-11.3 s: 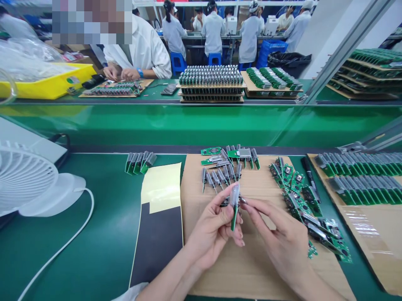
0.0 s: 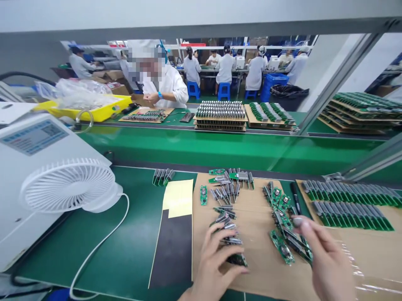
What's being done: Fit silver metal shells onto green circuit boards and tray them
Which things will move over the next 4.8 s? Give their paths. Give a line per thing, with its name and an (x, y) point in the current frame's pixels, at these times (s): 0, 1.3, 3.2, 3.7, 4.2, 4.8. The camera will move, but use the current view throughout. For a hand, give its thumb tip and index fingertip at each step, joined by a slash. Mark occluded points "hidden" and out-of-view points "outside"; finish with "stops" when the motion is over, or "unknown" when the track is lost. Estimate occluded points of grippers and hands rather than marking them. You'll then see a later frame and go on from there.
silver coin cell battery: (297, 221) (233, 237) (386, 205) (380, 203) outside (252, 227)
green circuit board with silver display: (225, 224) (227, 244) (393, 211) (390, 213) (390, 213) hidden
left hand: (245, 266)/(244, 252) (225, 234)/(232, 213) unknown
right hand: (301, 225)/(297, 220) (238, 247)/(228, 241) (391, 201)/(387, 203) (385, 200)/(380, 201) outside (257, 233)/(251, 228)

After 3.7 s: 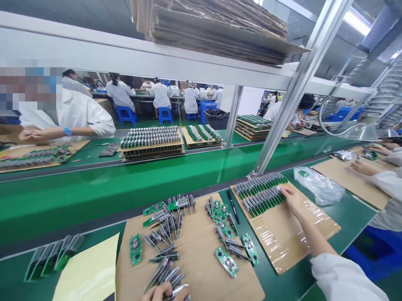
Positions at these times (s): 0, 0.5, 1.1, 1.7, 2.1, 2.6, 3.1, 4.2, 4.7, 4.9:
silver coin cell battery: (280, 187) (285, 186) (186, 273) (166, 300) outside hidden hidden (292, 189) (286, 187) (284, 186)
green circuit board with silver display: hidden hidden outside outside outside outside outside (293, 191) (284, 191) (284, 192)
green circuit board with silver display: (136, 249) (136, 249) (136, 249) (136, 249) (136, 249) (136, 249) (136, 249) (137, 248) (122, 249) (134, 253)
right hand: (280, 185)/(279, 186) (286, 186)/(284, 187) (190, 280)/(186, 275) outside outside outside/(175, 299) outside/(176, 296) (294, 186)/(293, 189) (284, 185)/(283, 186) (286, 184)/(283, 186)

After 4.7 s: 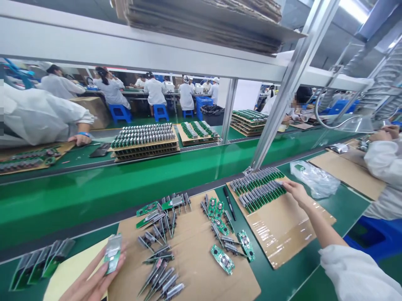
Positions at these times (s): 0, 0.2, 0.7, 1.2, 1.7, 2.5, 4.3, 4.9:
silver coin cell battery: (282, 182) (280, 181) (220, 226) (174, 279) (181, 287) (190, 299) (286, 179) (165, 279)
green circuit board with silver display: (113, 253) (125, 257) (170, 276) (172, 291) (172, 299) (190, 282) (282, 187) hidden
right hand: (281, 180)/(280, 181) (282, 179)/(279, 182) (227, 226)/(224, 220) (182, 289)/(167, 289) (182, 289)/(171, 278) (196, 298)/(191, 290) (285, 176)/(284, 177) (173, 283)/(165, 289)

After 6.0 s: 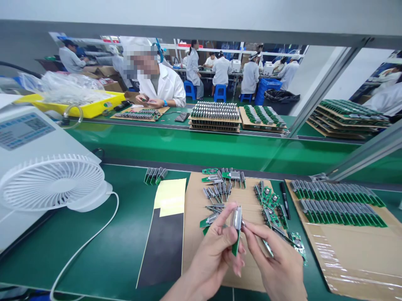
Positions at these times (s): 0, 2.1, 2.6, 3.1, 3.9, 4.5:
silver coin cell battery: (243, 224) hidden (374, 202) (401, 202) (232, 219) (236, 225)
green circuit board with silver display: (237, 228) hidden (369, 210) hidden hidden hidden
green circuit board with silver display: hidden hidden hidden (222, 222) (226, 225) (229, 230)

